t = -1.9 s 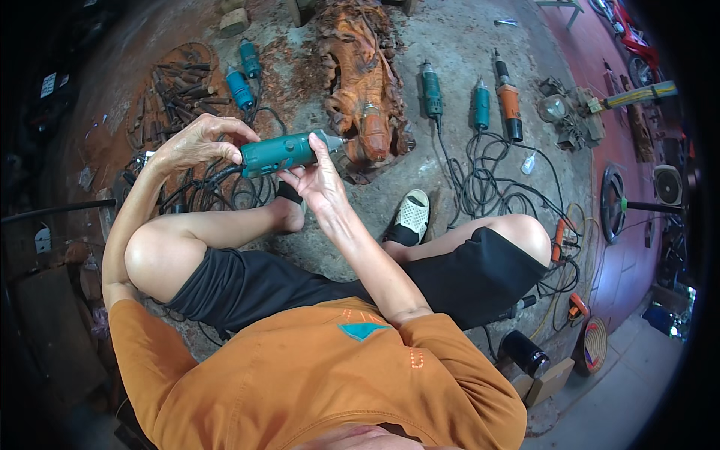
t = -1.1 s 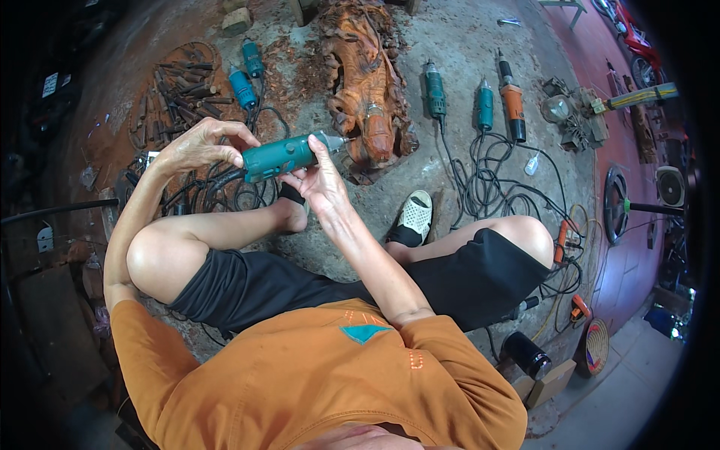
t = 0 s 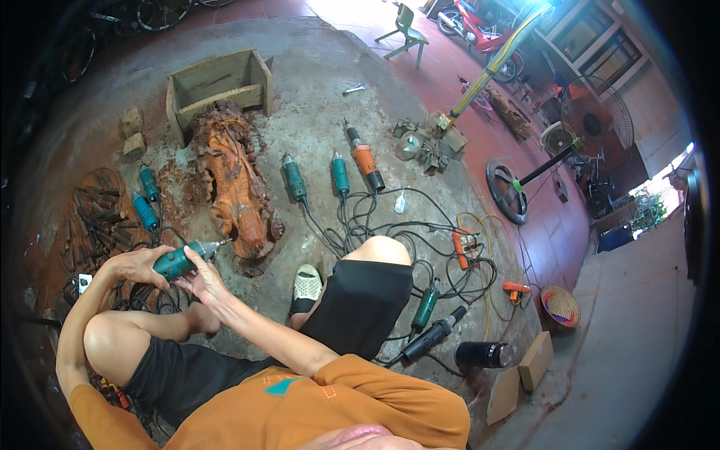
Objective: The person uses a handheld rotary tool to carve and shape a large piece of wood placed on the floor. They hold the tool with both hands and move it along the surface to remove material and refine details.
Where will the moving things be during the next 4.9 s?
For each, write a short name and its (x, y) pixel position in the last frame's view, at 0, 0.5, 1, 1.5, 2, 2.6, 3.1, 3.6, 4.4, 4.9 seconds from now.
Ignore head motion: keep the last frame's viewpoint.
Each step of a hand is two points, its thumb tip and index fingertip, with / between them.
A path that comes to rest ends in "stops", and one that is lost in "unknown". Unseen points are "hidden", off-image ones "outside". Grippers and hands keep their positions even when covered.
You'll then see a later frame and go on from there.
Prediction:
teal rotary carving tool: (183, 260) (181, 272) (197, 275) (197, 270) (196, 273) (197, 276) (199, 274) (199, 272) (200, 280) (198, 269)
left hand: (166, 292)/(174, 252) (166, 297)/(175, 267) (185, 302)/(188, 270) (189, 295)/(189, 262) (188, 297)/(190, 264) (190, 302)/(192, 268) (192, 300)/(193, 268) (193, 297)/(193, 267) (191, 303)/(194, 273) (192, 293)/(193, 262)
right hand: (188, 247)/(187, 250) (187, 260)/(181, 265) (198, 264)/(203, 267) (198, 261)/(202, 263) (197, 265)/(202, 266) (197, 268)/(200, 269) (197, 267)/(204, 266) (197, 265)/(204, 265) (199, 274)/(206, 271) (197, 262)/(204, 260)

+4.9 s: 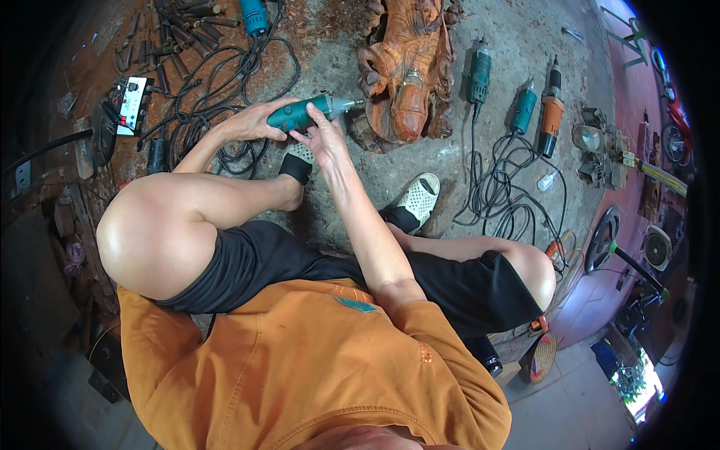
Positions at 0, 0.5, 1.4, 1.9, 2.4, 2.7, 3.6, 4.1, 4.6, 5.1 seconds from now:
teal rotary carving tool: (305, 112) (308, 108) (308, 113) (317, 102) (312, 118) (308, 130) (312, 107) (308, 124) (307, 125) (314, 104)
left hand: (282, 142)/(302, 100) (290, 136)/(305, 95) (286, 139)/(304, 101) (294, 129)/(314, 90) (287, 143)/(310, 104) (281, 152)/(309, 113) (291, 135)/(307, 95) (281, 149)/(304, 110) (280, 148)/(306, 110) (293, 132)/(311, 91)
right hand: (308, 105)/(316, 101) (312, 99)/(319, 96) (311, 107)/(318, 102) (324, 93)/(327, 93) (316, 111)/(325, 106) (313, 125)/(320, 118) (318, 100)/(324, 96) (314, 119)/(315, 114) (312, 121)/(320, 114) (321, 97)/(323, 95)

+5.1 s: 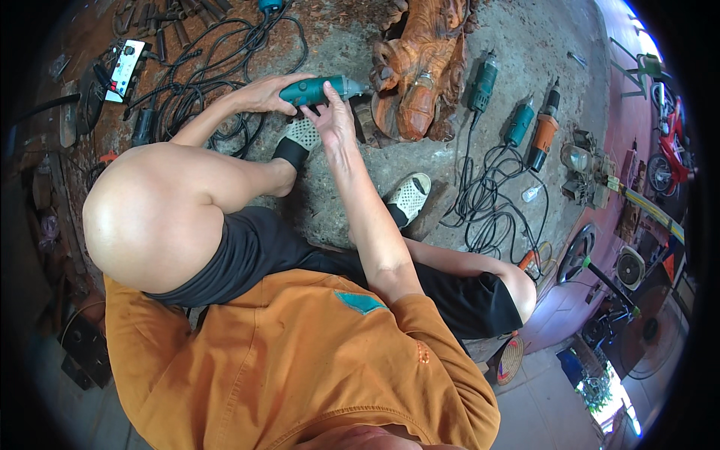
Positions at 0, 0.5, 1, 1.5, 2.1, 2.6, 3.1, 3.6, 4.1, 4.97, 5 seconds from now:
teal rotary carving tool: (318, 90) (318, 100) (312, 116) (311, 106) (314, 103) (311, 117) (315, 106) (325, 91) (319, 106) (314, 104) (312, 105)
left hand: (293, 115)/(317, 77) (290, 124)/(318, 85) (283, 137)/(316, 99) (282, 128)/(312, 90) (285, 125)/(312, 87) (281, 140)/(312, 101) (286, 128)/(315, 89) (299, 115)/(322, 77) (290, 126)/(322, 89) (285, 128)/(310, 88) (285, 129)/(310, 88)
right hand: (327, 83)/(327, 82) (326, 96)/(330, 92) (319, 113)/(322, 107) (318, 103)/(322, 99) (321, 98)/(325, 94) (319, 113)/(318, 108) (322, 102)/(327, 97) (334, 85)/(332, 83) (326, 103)/(331, 97) (318, 99)/(322, 95) (318, 99)/(321, 96)

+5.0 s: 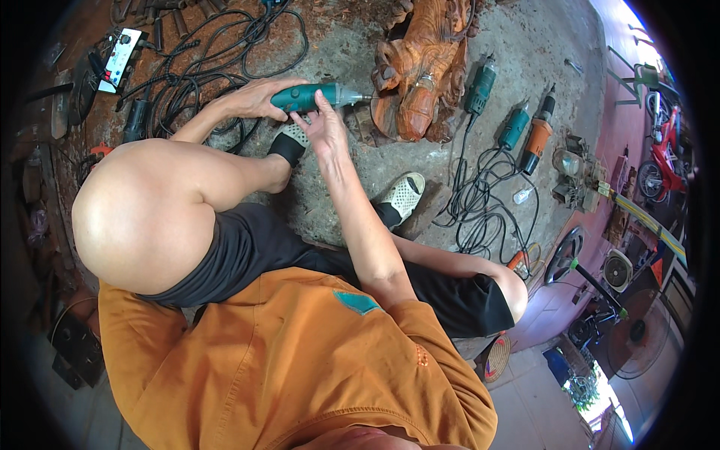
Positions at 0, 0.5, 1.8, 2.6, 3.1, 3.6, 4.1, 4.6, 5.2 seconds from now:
teal rotary carving tool: (311, 98) (301, 104) (306, 95) (313, 86) (313, 86) (316, 84) (315, 86) (321, 80) (324, 77)
left hand: (282, 121)/(309, 81) (270, 127)/(304, 89) (274, 117)/(307, 81) (282, 108)/(313, 74) (279, 107)/(313, 74) (282, 103)/(315, 70) (279, 106)/(312, 71) (287, 98)/(321, 64) (289, 96)/(321, 62)
right hand: (317, 92)/(319, 89) (308, 102)/(312, 97) (312, 92)/(314, 89) (316, 83)/(321, 80) (315, 82)/(324, 79) (321, 79)/(321, 77) (318, 81)/(324, 77) (327, 75)/(333, 71) (329, 71)/(331, 67)

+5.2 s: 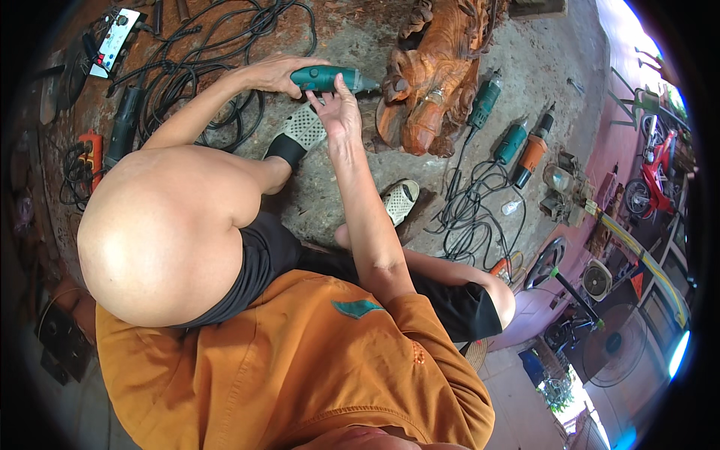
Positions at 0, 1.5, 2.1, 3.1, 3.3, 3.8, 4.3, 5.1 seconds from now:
teal rotary carving tool: (330, 80) (332, 90) (335, 94) (330, 103) (333, 99) (338, 95) (327, 112) (334, 112)
left hand: (292, 97)/(328, 64) (295, 107)/(332, 74) (296, 110)/(331, 77) (293, 118)/(328, 83) (294, 117)/(330, 83) (299, 114)/(334, 77) (291, 127)/(328, 91) (294, 131)/(330, 97)
right hand: (336, 74)/(337, 70) (345, 86)/(337, 81) (348, 89)/(339, 83) (338, 101)/(338, 93) (342, 97)/(340, 90) (348, 91)/(342, 85) (338, 110)/(331, 103) (346, 109)/(339, 101)

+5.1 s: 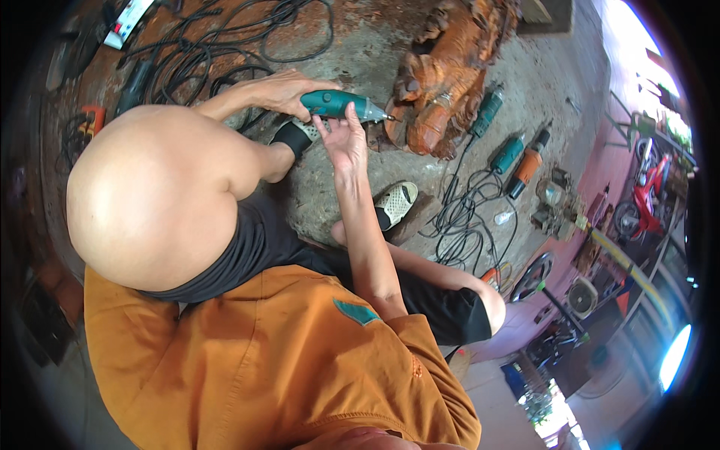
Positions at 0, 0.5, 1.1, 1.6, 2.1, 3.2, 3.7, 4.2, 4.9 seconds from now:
teal rotary carving tool: (340, 106) (348, 103) (358, 102) (357, 114) (361, 104) (346, 114) (341, 116) (343, 108) (333, 123)
left hand: (299, 121)/(337, 91) (312, 117)/(347, 89) (323, 117)/(351, 86) (322, 124)/(351, 103) (328, 116)/(359, 86) (312, 124)/(345, 96) (306, 129)/(339, 101) (312, 123)/(342, 90) (300, 134)/(335, 106)
right hand: (352, 104)/(345, 97) (362, 100)/(352, 95) (376, 98)/(363, 93) (376, 111)/(361, 106) (381, 99)/(365, 94) (363, 109)/(350, 105) (357, 111)/(344, 106) (359, 102)/(347, 98) (347, 120)/(338, 114)

